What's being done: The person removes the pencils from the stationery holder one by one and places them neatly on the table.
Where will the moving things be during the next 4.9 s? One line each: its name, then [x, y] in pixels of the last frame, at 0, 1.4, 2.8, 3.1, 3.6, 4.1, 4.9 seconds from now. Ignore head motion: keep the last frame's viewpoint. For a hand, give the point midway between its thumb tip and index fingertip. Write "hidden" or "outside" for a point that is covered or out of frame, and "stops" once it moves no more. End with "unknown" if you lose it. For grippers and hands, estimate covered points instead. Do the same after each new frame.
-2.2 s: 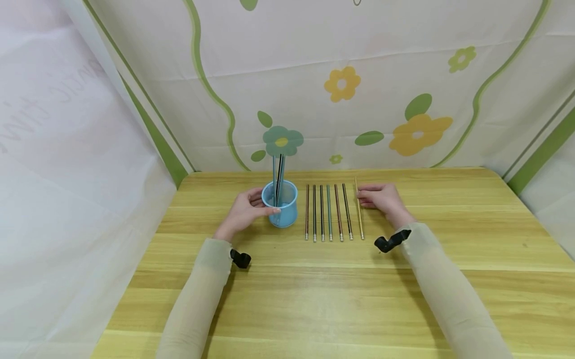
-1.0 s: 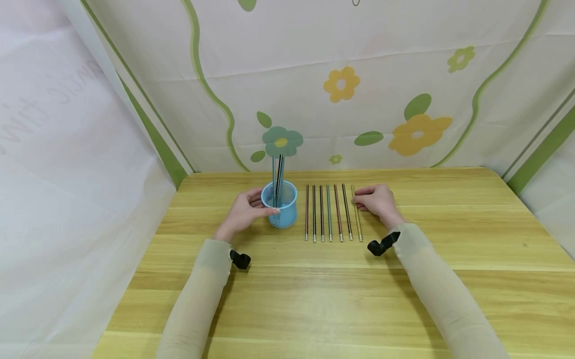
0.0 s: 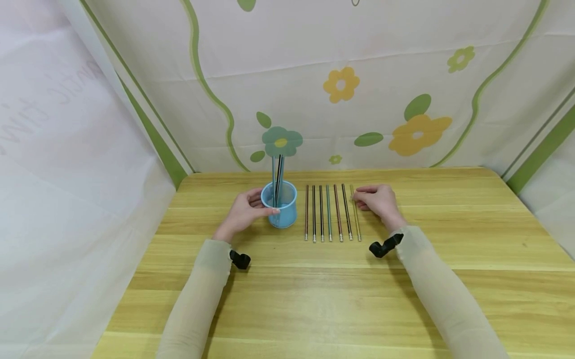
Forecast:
right hand: [356, 192] [301, 178] [282, 175] stops

